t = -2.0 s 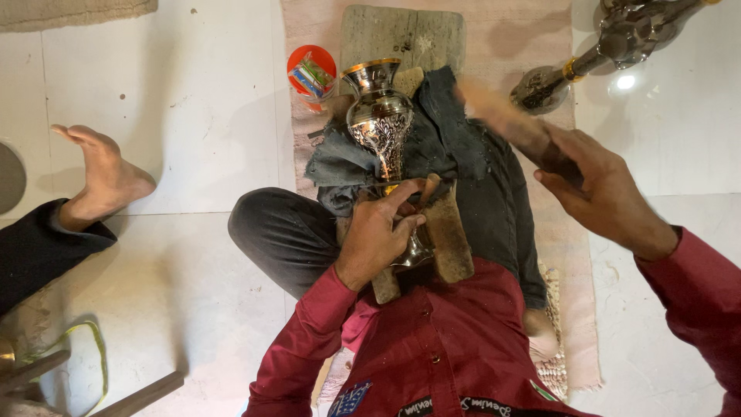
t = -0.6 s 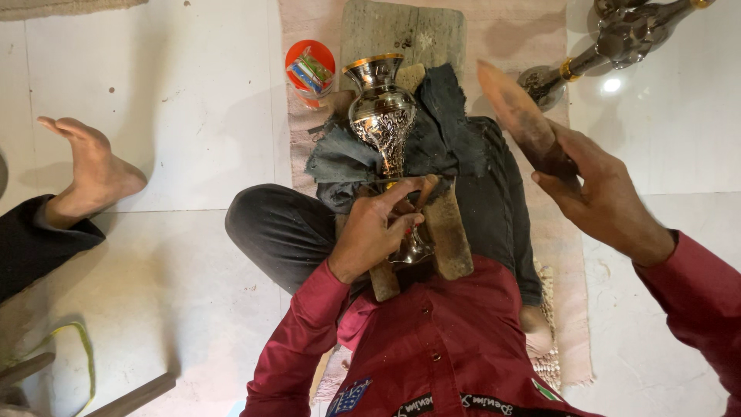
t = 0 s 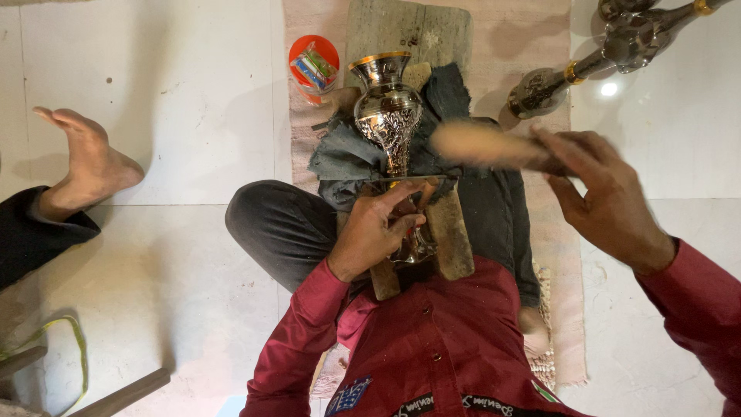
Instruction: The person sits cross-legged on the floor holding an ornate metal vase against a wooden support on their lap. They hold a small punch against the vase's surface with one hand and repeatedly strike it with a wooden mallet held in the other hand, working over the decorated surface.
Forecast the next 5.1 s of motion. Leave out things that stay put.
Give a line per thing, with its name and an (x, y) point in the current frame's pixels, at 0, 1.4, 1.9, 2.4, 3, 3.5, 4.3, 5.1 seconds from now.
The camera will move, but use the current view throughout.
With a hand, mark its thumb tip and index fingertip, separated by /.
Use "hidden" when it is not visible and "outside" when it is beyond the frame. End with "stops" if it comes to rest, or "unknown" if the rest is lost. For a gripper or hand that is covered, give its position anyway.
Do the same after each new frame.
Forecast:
wooden mallet stick: (521, 151) (526, 134) (529, 154) (516, 137) (522, 147) (508, 138) (498, 142) (513, 144)
small engraving punch: (421, 198) (417, 202) (414, 201) (413, 202) (410, 202) (409, 204) (404, 204) (400, 207)
left hand: (422, 219)/(425, 182) (416, 219)/(421, 183) (411, 221)/(419, 186) (411, 221)/(416, 185) (408, 221)/(413, 185) (409, 222)/(412, 187) (409, 225)/(405, 191) (407, 225)/(401, 197)
right hand: (548, 179)/(536, 128) (548, 177)/(540, 122) (557, 161)/(525, 135) (549, 171)/(530, 111) (558, 158)/(518, 126) (543, 168)/(516, 112) (540, 156)/(501, 118) (545, 147)/(485, 132)

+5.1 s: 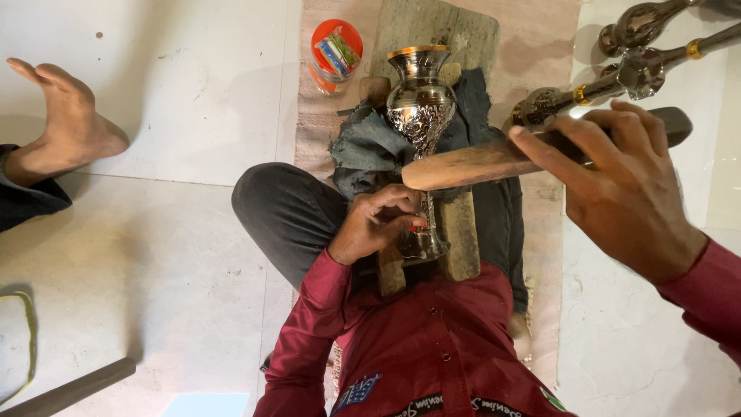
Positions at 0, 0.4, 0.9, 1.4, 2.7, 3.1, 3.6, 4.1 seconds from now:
wooden mallet stick: (544, 151) (516, 152) (506, 169) (432, 274) (422, 293) (428, 278) (519, 175) (541, 148)
small engraving punch: (413, 204) (412, 202) (362, 189) (360, 196) (375, 200) (374, 195) (438, 199) (445, 197)
left hand: (417, 222)/(416, 194) (413, 222)/(415, 191) (376, 189)/(354, 168) (382, 200)/(348, 182) (390, 194)/(376, 192) (386, 193)/(374, 185) (437, 220)/(438, 191) (437, 216)/(443, 184)
right hand: (573, 158)/(521, 137) (557, 163)/(519, 124) (534, 196)/(523, 152) (440, 271)/(451, 251) (432, 271)/(435, 268) (437, 271)/(443, 253) (531, 213)/(537, 164) (548, 190)/(553, 131)

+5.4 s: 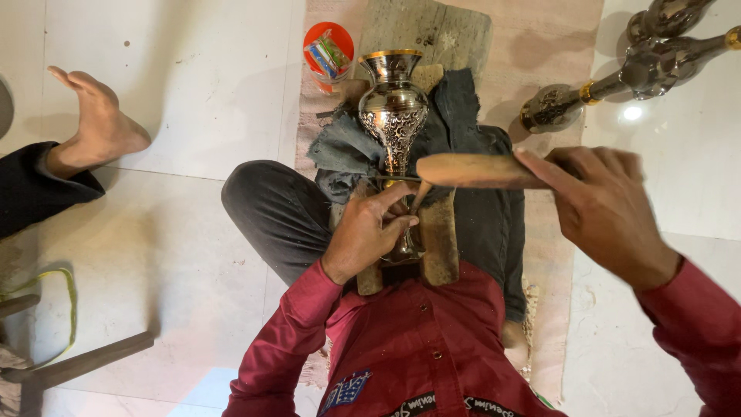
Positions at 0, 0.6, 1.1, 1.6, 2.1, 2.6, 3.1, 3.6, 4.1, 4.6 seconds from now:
wooden mallet stick: (527, 171) (532, 150) (533, 148) (517, 162) (532, 169) (516, 159) (525, 151) (515, 157) (518, 165) (504, 159)
right hand: (556, 185)/(524, 151) (544, 189)/(546, 133) (535, 189)/(544, 135) (553, 190)/(531, 148) (562, 181)/(530, 150) (547, 188)/(533, 135) (538, 185)/(536, 128) (543, 190)/(524, 144) (548, 178)/(510, 147) (539, 174)/(511, 133)

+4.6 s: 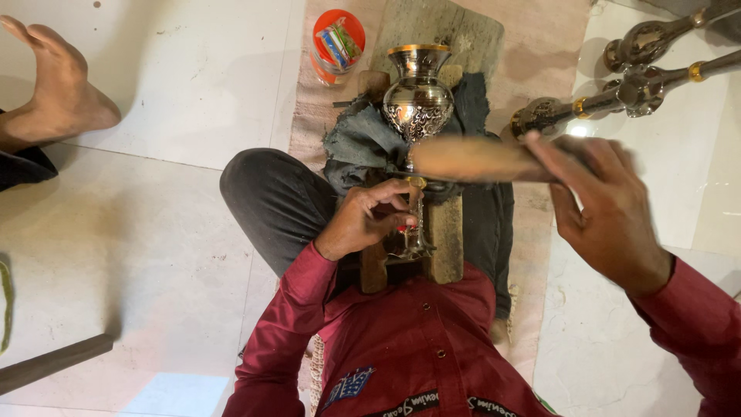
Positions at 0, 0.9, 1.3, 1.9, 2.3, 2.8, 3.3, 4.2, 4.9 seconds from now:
wooden mallet stick: (521, 161) (514, 148) (516, 164) (425, 299) (412, 276) (412, 288) (492, 169) (527, 152) (526, 156)
small engraving punch: (413, 198) (408, 201) (407, 201) (352, 194) (352, 187) (372, 189) (419, 203) (427, 197) (427, 197)
left hand: (411, 219)/(419, 189) (406, 221)/(411, 194) (406, 220)/(412, 191) (372, 199)/(347, 180) (377, 191)/(344, 176) (383, 190)/(373, 182) (416, 220)/(418, 189) (419, 216)/(426, 184) (409, 216)/(427, 182)
right hand: (551, 178)/(533, 136) (541, 185)/(535, 126) (547, 176)/(515, 141) (435, 271)/(435, 243) (424, 255)/(430, 246) (419, 264)/(419, 255) (508, 208)/(516, 160) (547, 191)/(547, 142) (548, 196)/(534, 151)

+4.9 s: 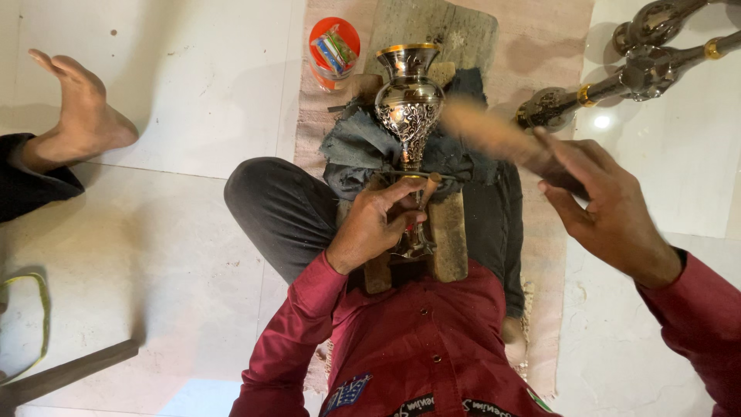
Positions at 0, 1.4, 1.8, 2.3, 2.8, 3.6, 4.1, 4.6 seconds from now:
wooden mallet stick: (523, 148) (544, 135) (530, 146) (546, 135) (531, 146) (494, 139) (510, 124) (596, 41)
small engraving punch: (426, 195) (426, 198) (424, 199) (419, 197) (417, 199) (412, 65) (468, 60) (467, 55)
left hand: (409, 215)/(425, 180) (419, 218)/(428, 182) (419, 218)/(427, 183) (417, 218)/(421, 181) (415, 218)/(419, 184) (419, 96)/(414, 51) (455, 87)/(474, 41) (453, 80)/(475, 32)
right hand: (549, 188)/(530, 142) (557, 180)/(544, 132) (555, 183)/(542, 131) (559, 182)/(545, 132) (550, 184)/(536, 136) (501, 179)/(515, 131) (527, 162)/(525, 114) (585, 105)/(617, 35)

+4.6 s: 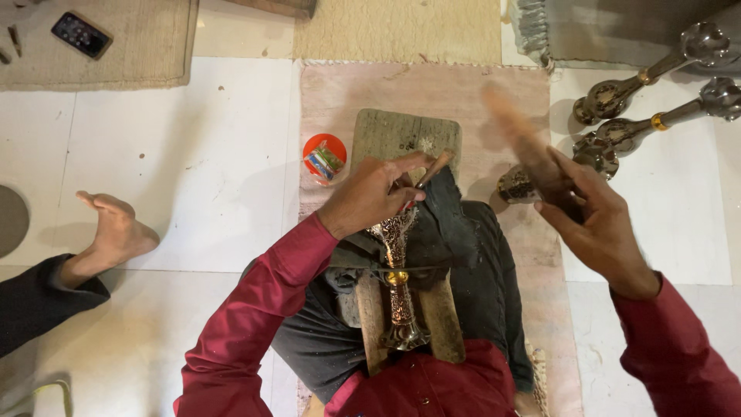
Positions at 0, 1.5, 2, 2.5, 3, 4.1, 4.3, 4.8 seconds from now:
wooden mallet stick: (535, 156) (522, 155) (530, 154) (554, 147) (558, 132) (549, 145) (535, 149) (550, 136)
left hand: (421, 195)/(434, 157) (417, 193)/(426, 164) (415, 194)/(426, 155) (415, 197)/(425, 155) (416, 197)/(426, 155) (414, 197)/(424, 161) (412, 198)/(424, 160) (410, 197)/(418, 158)
right hand: (538, 206)/(550, 153) (549, 189)/(540, 142) (561, 190)/(557, 143) (558, 191)/(556, 142) (553, 189)/(560, 136) (553, 187)/(555, 138) (557, 188)/(557, 139) (552, 186)/(546, 138)

